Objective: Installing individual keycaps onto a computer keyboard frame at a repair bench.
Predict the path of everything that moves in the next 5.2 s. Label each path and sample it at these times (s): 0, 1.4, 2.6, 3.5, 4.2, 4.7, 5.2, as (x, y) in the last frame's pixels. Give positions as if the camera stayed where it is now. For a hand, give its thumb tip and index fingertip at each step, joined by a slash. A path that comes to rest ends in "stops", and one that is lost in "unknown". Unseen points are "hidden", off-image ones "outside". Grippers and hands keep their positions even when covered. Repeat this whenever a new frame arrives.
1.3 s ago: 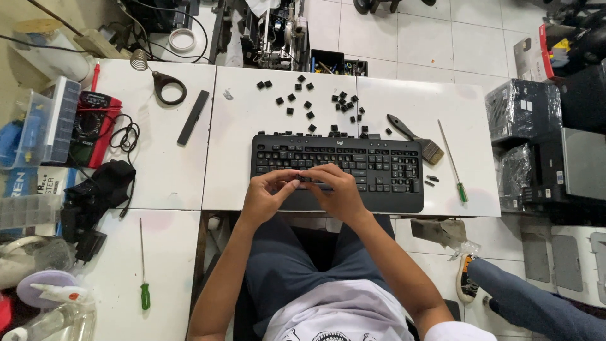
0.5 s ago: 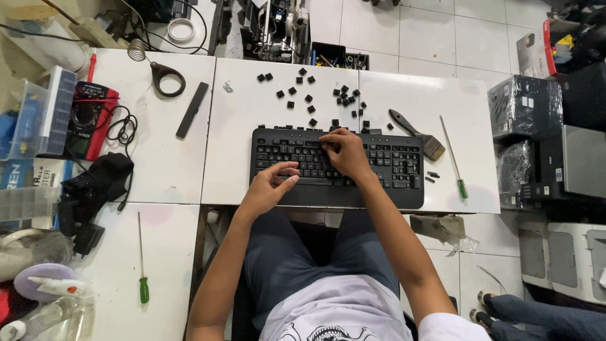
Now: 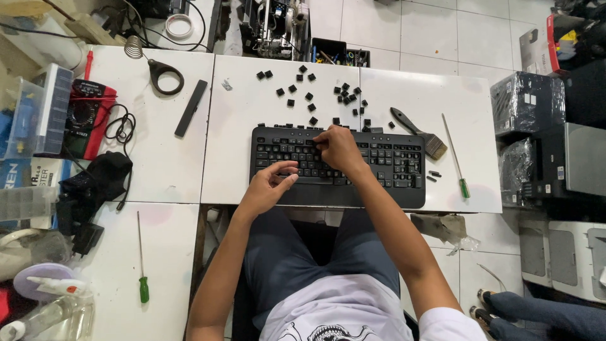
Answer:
black keycap: (291, 102) (291, 102) (290, 108) (309, 191) (305, 183) (316, 159) (316, 157)
left hand: (297, 178)/(299, 164) (299, 177)/(302, 164) (295, 174)/(291, 156) (308, 198)/(306, 183) (303, 186)/(305, 179) stops
right hand: (321, 144)/(315, 140) (300, 164)/(314, 139) (290, 112)/(286, 107) (317, 200)/(317, 180) (305, 190)/(303, 177) (318, 163)/(315, 156) (320, 166)/(319, 161)

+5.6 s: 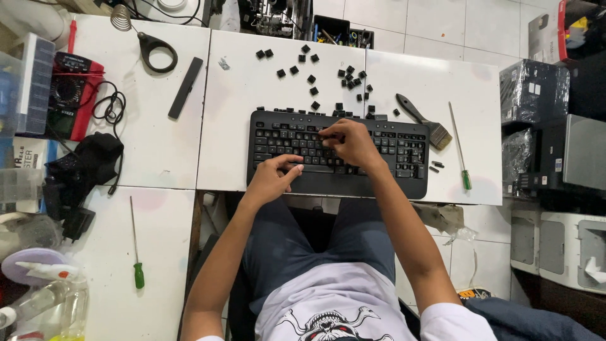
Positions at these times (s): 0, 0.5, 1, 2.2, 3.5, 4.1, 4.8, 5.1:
black keycap: (313, 91) (313, 91) (313, 90) (315, 181) (343, 180) (331, 162) (423, 170) hidden
left hand: (300, 169)/(302, 160) (299, 168)/(301, 160) (297, 168)/(301, 161) (309, 187)/(310, 172) (321, 189)/(321, 171) (309, 184)/(307, 165) stops
right hand: (324, 141)/(321, 135) (335, 138)/(323, 137) (308, 94)/(309, 89) (319, 186)/(320, 172) (342, 183)/(339, 175) (327, 168)/(326, 158) (415, 174)/(419, 165) (416, 171)/(427, 159)

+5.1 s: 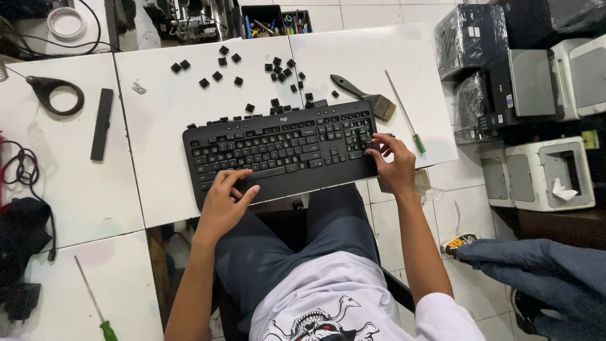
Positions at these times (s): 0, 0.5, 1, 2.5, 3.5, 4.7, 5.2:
long green-handled screwdriver: (404, 112) (404, 112) (404, 112) (404, 109) (403, 158) (374, 184) (391, 174)
left hand: (258, 189)/(251, 172) (258, 189)/(251, 172) (257, 189)/(251, 171) (281, 186)/(287, 177) (306, 149)/(314, 144) (355, 142)/(362, 137) (356, 141)/(364, 135)
right hand: (367, 148)/(373, 134) (365, 151)/(377, 133) (365, 153)/(376, 134) (402, 135)/(412, 123) (411, 178)/(407, 165) (380, 207)/(382, 190) (392, 199)/(395, 183)

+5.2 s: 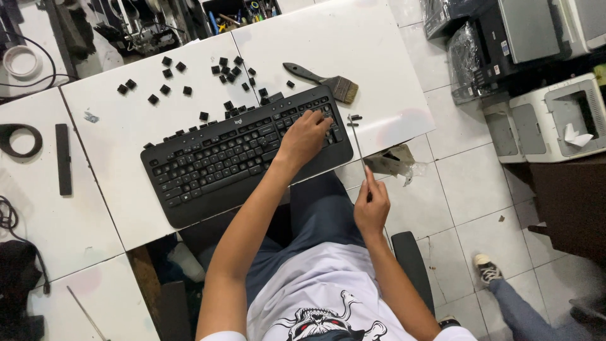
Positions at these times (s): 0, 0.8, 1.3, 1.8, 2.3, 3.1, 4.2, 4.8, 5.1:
black keycap: hidden hidden (222, 182) (216, 152) (206, 152) hidden (285, 136) (324, 126) (324, 125)
long green-handled screwdriver: (362, 158) (372, 102) stops
left hand: (322, 129)/(329, 122) (225, 179)/(223, 169) (223, 190)/(223, 183) (204, 189)/(202, 179) (208, 191)/(210, 183) stops
right hand: (366, 183)/(367, 167) (340, 123)/(338, 112) (231, 186)/(219, 181) (221, 155)/(211, 149) (211, 154)/(203, 150) (211, 152)/(215, 154) (287, 141)/(280, 131) (326, 128)/(320, 121) (326, 126)/(320, 121)

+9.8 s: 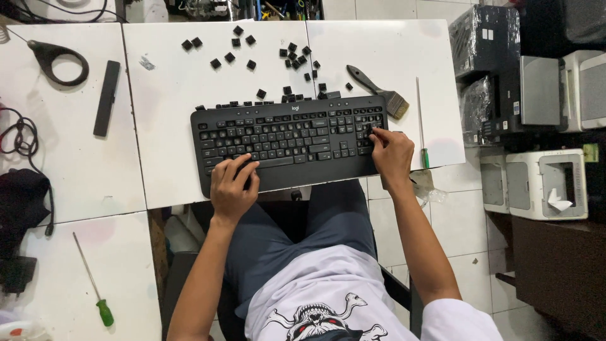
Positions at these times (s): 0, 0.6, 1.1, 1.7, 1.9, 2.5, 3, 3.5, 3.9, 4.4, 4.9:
black keycap: (372, 133) (373, 134) (371, 134) (372, 134) (372, 135) (374, 133) (377, 134) (375, 135) (375, 135) (381, 132) (354, 118)
right hand: (371, 135)/(373, 130) (371, 136)/(373, 131) (371, 135)/(372, 133) (371, 135)/(372, 133) (371, 135)/(373, 132) (374, 137)/(372, 131) (377, 136)/(376, 126) (375, 136)/(373, 130) (375, 133)/(373, 134) (376, 137)/(379, 124) (353, 119)/(354, 116)

